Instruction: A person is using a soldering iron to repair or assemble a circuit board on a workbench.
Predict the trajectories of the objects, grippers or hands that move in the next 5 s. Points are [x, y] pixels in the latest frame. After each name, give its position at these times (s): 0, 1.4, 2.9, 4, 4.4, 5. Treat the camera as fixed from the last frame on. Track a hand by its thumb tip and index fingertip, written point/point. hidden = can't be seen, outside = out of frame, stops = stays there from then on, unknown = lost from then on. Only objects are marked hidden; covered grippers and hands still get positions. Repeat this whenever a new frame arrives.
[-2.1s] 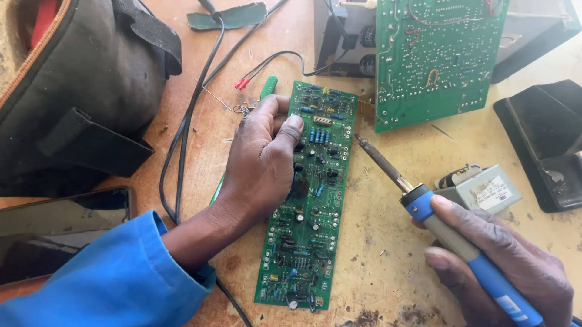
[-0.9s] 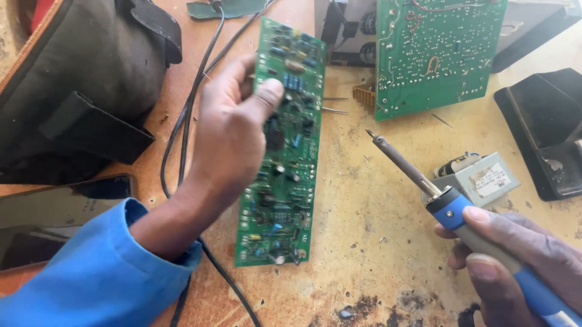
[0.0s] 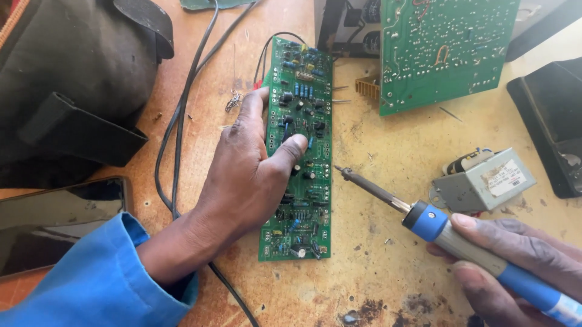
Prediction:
blue and grey soldering iron: [455, 242] [430, 240] [415, 247] [422, 243] [432, 245] [452, 244]
left hand: [301, 136]/[288, 94] [291, 130]/[284, 96] [290, 129]/[283, 99] [289, 130]/[282, 96] [292, 133]/[290, 99] [296, 133]/[297, 93]
right hand: [461, 272]/[454, 215] [445, 233]/[447, 189] [429, 297]/[421, 246] [430, 249]/[422, 184] [413, 217]/[392, 153] [483, 202]/[451, 171]

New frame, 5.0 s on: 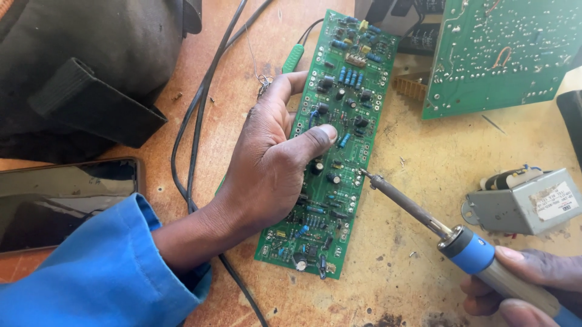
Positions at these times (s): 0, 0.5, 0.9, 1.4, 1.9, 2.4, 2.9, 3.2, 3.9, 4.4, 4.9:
long green circuit board: [331, 145] [331, 144] [331, 143] [328, 138] [326, 139] [331, 142] [326, 144] [334, 142] [381, 130] [351, 158] [340, 138]
blue and grey soldering iron: [477, 260] [464, 267] [435, 272] [447, 265] [438, 267] [458, 263] [447, 267] [459, 266] [476, 276] [478, 283] [481, 273]
green and white toothbrush: [293, 60] [293, 60] [293, 60] [293, 60] [293, 60] [293, 60] [293, 60] [293, 60] [293, 60] [274, 74] [268, 81]
left hand: [334, 128]/[338, 83] [334, 131]/[336, 85] [328, 125]/[325, 88] [321, 127]/[312, 89] [320, 129]/[310, 90] [327, 131]/[318, 89] [321, 129]/[315, 94] [332, 134]/[328, 88] [360, 163]/[376, 63] [348, 154]/[354, 106] [336, 130]/[338, 101]
right hand: [520, 220]/[484, 182] [511, 240]/[467, 241] [457, 248]/[412, 279] [455, 246]/[411, 274] [444, 227]/[402, 243] [454, 235]/[419, 233] [449, 245]/[423, 221] [502, 243]/[474, 210] [496, 325]/[481, 260] [505, 324]/[493, 265] [492, 283]/[483, 208]

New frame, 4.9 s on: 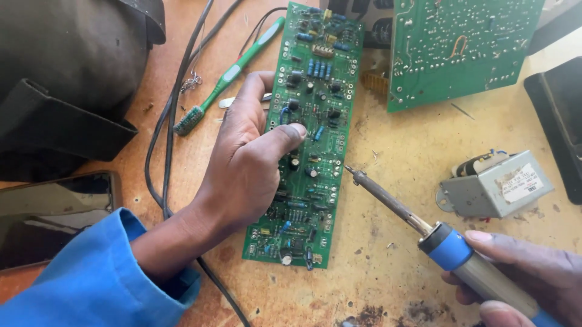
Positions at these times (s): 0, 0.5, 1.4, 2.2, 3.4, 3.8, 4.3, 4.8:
long green circuit board: [306, 136] [303, 133] [305, 144] [301, 144] [327, 149] [305, 146] [314, 133] [311, 135]
blue and grey soldering iron: [459, 259] [453, 252] [472, 236] [457, 250] [442, 265] [456, 250] [478, 255] [487, 245]
left hand: [302, 128]/[301, 100] [295, 125]/[293, 99] [299, 137]/[303, 102] [291, 130]/[294, 103] [333, 156]/[326, 114] [308, 135]/[311, 105] [308, 124]/[312, 94] [306, 125]/[312, 95]
right hand: [470, 268]/[459, 195] [484, 242]/[458, 190] [525, 264]/[483, 214] [486, 229]/[460, 178] [467, 309]/[446, 241] [490, 293]/[461, 225] [528, 289]/[494, 225] [548, 270]/[498, 224]

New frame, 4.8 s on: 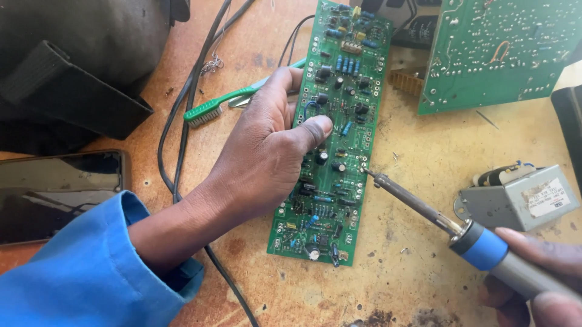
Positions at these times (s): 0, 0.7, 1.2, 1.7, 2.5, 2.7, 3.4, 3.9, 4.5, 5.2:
long green circuit board: [333, 132] [326, 137] [325, 139] [322, 137] [350, 135] [338, 131] [322, 129] [316, 125] [310, 127] [307, 126]
blue and grey soldering iron: [492, 255] [480, 239] [474, 253] [442, 266] [440, 277] [450, 274] [447, 270] [450, 267] [458, 262] [429, 270]
left hand: [330, 121]/[338, 90] [326, 126]/[338, 94] [321, 118]/[327, 96] [318, 116]/[330, 93] [346, 137]/[341, 100] [340, 128]/[340, 102] [321, 106]/[335, 90] [306, 105]/[312, 87] [304, 103]/[307, 90] [301, 107]/[304, 88]
right hand: [553, 285]/[505, 236] [527, 261]/[484, 212] [519, 294]/[490, 234] outside/[454, 260] [437, 315]/[446, 259] outside/[468, 249] outside/[465, 247] [498, 325]/[479, 239] [500, 304]/[471, 236] [428, 281]/[429, 185]

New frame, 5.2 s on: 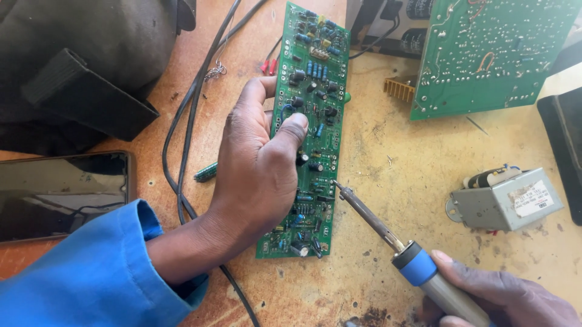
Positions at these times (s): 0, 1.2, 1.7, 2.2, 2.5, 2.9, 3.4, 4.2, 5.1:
long green circuit board: [306, 133] [312, 136] [315, 136] [316, 139] [317, 141] [314, 140] [321, 139] [340, 134] [338, 139]
blue and grey soldering iron: [423, 273] hidden hidden [417, 277] [415, 279] [418, 274] [449, 269] [455, 289] [443, 297]
left hand: [299, 114]/[302, 97] [308, 121]/[295, 104] [307, 120]/[290, 110] [307, 126]/[292, 114] [309, 126]/[297, 112] [313, 127]/[301, 106] [320, 130]/[313, 102] [338, 148]/[342, 112] [323, 160]/[333, 127]

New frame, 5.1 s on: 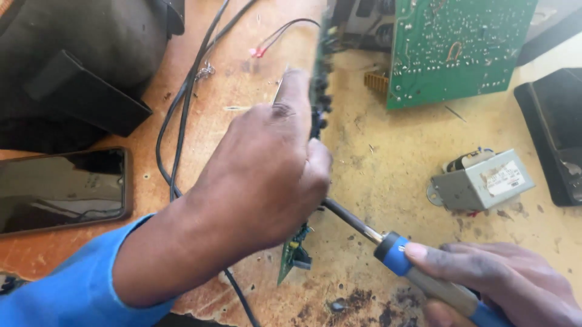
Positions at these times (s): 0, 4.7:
long green circuit board: [316, 127] [300, 128]
blue and grey soldering iron: [417, 271] [413, 256]
left hand: [301, 146]/[311, 117] [301, 122]/[306, 103]
right hand: [418, 293]/[409, 248] [421, 269]/[407, 190]

